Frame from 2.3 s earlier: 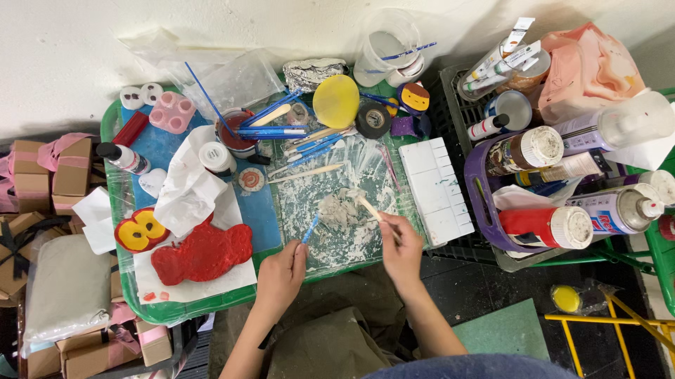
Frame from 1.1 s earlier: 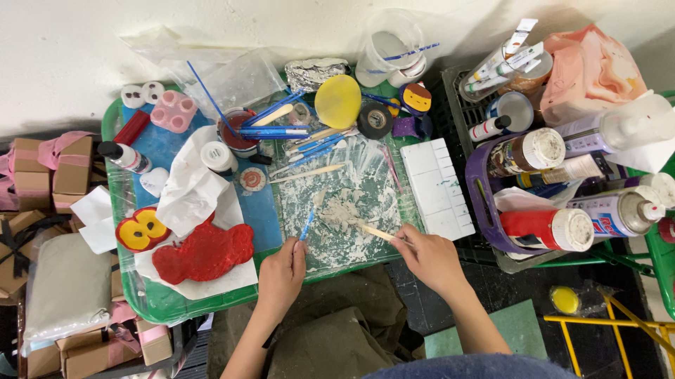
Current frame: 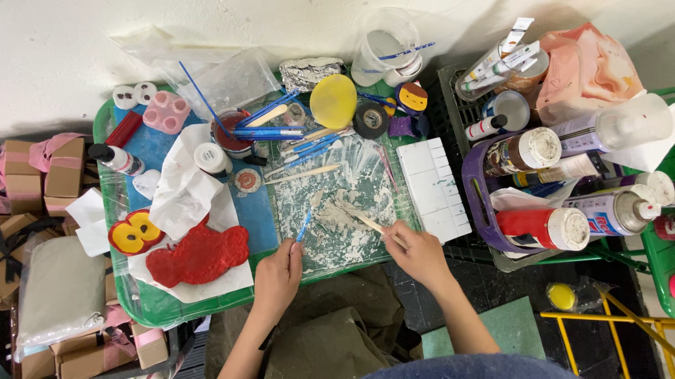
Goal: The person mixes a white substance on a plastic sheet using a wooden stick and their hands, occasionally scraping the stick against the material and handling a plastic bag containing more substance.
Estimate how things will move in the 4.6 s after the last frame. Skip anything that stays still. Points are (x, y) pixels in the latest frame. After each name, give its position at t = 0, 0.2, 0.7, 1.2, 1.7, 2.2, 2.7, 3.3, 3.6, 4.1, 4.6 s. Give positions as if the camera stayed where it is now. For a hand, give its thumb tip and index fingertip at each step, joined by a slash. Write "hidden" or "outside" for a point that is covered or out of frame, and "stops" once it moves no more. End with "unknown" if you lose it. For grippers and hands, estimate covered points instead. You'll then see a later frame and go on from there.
wooden sculpting stick: (373, 224) (390, 223) (364, 203) (373, 209) (368, 204) (384, 215) (375, 221) (382, 231) (384, 226) (350, 227) (347, 227)
right hand: (387, 237)/(392, 238) (397, 236)/(403, 234) (377, 211)/(379, 211) (383, 217)/(385, 212) (379, 214)/(382, 210) (393, 226)/(400, 227) (384, 231)/(384, 223) (393, 233)/(396, 237) (400, 231)/(397, 231) (359, 236)/(359, 227) (353, 236)/(355, 232)

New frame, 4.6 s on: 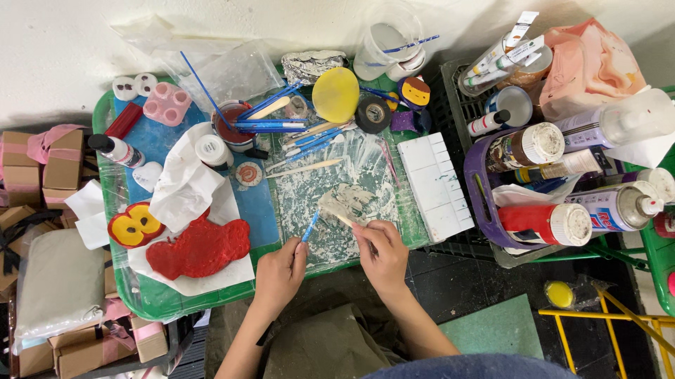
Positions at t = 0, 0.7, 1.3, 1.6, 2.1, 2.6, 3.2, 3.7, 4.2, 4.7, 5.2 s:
wooden sculpting stick: (349, 222) (356, 216) (361, 214) (350, 225) (347, 227) (359, 217) (347, 226) (364, 214) (360, 217) (357, 225) (364, 219)
right hand: (356, 231)/(357, 227) (364, 224)/(366, 218) (370, 223)/(372, 219) (357, 233)/(358, 229) (358, 233)/(363, 235) (365, 227)/(369, 230) (354, 235)/(358, 234) (373, 227)/(374, 222) (368, 224)/(370, 223) (368, 234)/(369, 228) (372, 227)/(372, 221)

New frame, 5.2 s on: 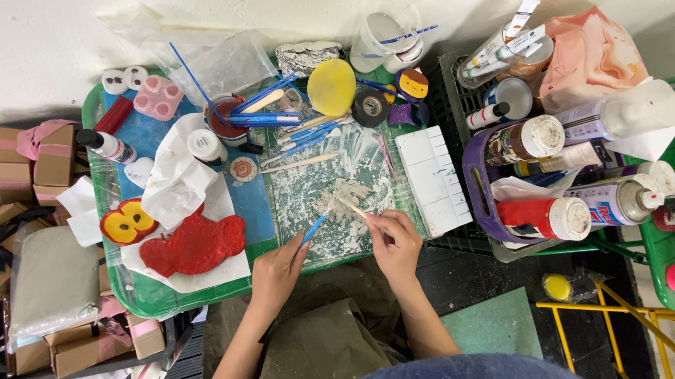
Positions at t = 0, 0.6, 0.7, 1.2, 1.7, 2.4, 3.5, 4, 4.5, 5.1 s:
wooden sculpting stick: (361, 213) (358, 222) (354, 224) (352, 219) (346, 221) (365, 207) (366, 207) (372, 214) (386, 224) (388, 228)
right hand: (369, 221)/(369, 215) (370, 229)/(373, 225) (364, 233)/(366, 227) (358, 230)/(361, 225) (355, 232)/(357, 227) (372, 218)/(375, 212) (372, 216)/(374, 216) (379, 222)/(378, 214) (397, 229)/(397, 226) (396, 236)/(393, 229)

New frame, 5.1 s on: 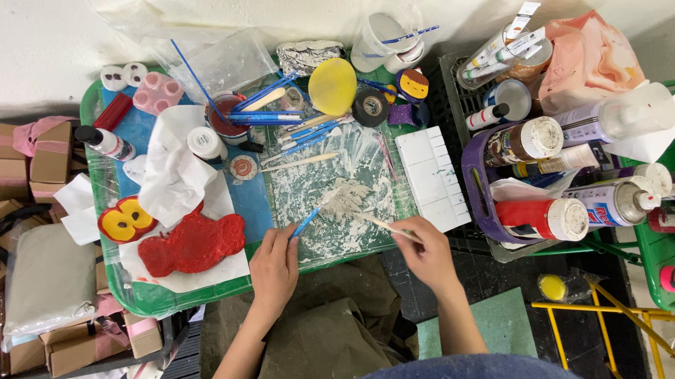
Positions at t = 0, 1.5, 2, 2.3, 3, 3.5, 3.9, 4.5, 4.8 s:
wooden sculpting stick: (387, 226) (356, 215) (370, 208) (355, 214) (356, 218) (375, 207) (361, 212) (352, 220) (355, 218)
left hand: (294, 237)/(294, 226) (294, 240)/(292, 232) (296, 241)/(296, 232) (297, 240)/(296, 233) (298, 241)/(297, 234) (298, 242)/(298, 235) stops
right hand: (394, 234)/(391, 228) (369, 225)/(368, 217) (376, 216)/(375, 207) (367, 224)/(364, 216) (367, 227)/(365, 219) (379, 214)/(379, 204) (371, 221)/(368, 213) (366, 229)/(364, 220) (368, 229)/(368, 219)

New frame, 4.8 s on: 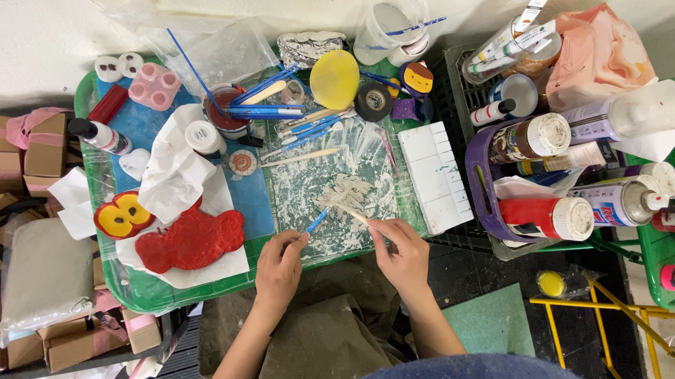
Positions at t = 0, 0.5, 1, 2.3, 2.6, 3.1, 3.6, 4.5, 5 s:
wooden sculpting stick: (359, 217) (381, 210) (357, 219) (357, 218) (354, 218) (366, 214) (384, 209) (354, 217) (355, 222)
blue-handled sculpting tool: (317, 220) (318, 219) (309, 222) (312, 222) (311, 222) (314, 223) (291, 223) (278, 206) (279, 202)
left hand: (295, 245)/(303, 235) (294, 243)/(303, 234) (300, 238)/(295, 230) (302, 239)/(297, 234) (303, 239)/(298, 234) (304, 241)/(299, 233) (285, 238)/(279, 232) (272, 231)/(279, 211) (277, 225)/(277, 210)
right hand: (372, 227)/(371, 218) (388, 216)/(389, 207) (370, 229)/(369, 220) (370, 226)/(370, 220) (365, 229)/(364, 221) (377, 222)/(377, 214) (392, 216)/(392, 207) (382, 230)/(369, 218) (380, 236)/(371, 225)

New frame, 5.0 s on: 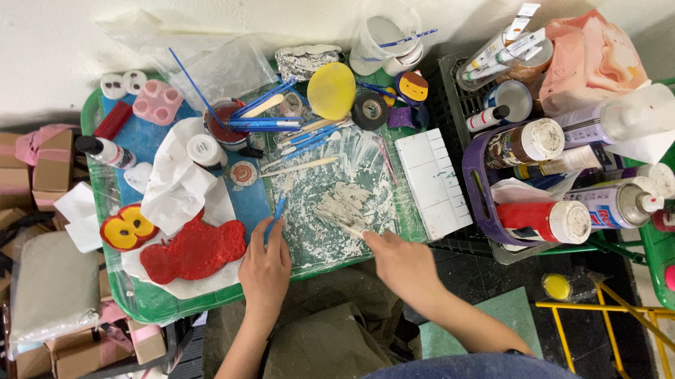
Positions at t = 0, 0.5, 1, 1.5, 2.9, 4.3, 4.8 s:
wooden sculpting stick: (354, 232) (348, 229) (373, 208) (354, 219) (396, 211) (358, 211) (352, 190)
right hand: (379, 244)/(370, 234) (366, 238)/(363, 232) (385, 216)/(385, 212) (372, 237)/(367, 229) (406, 220)/(405, 222) (399, 228)/(373, 206) (380, 202)/(365, 187)

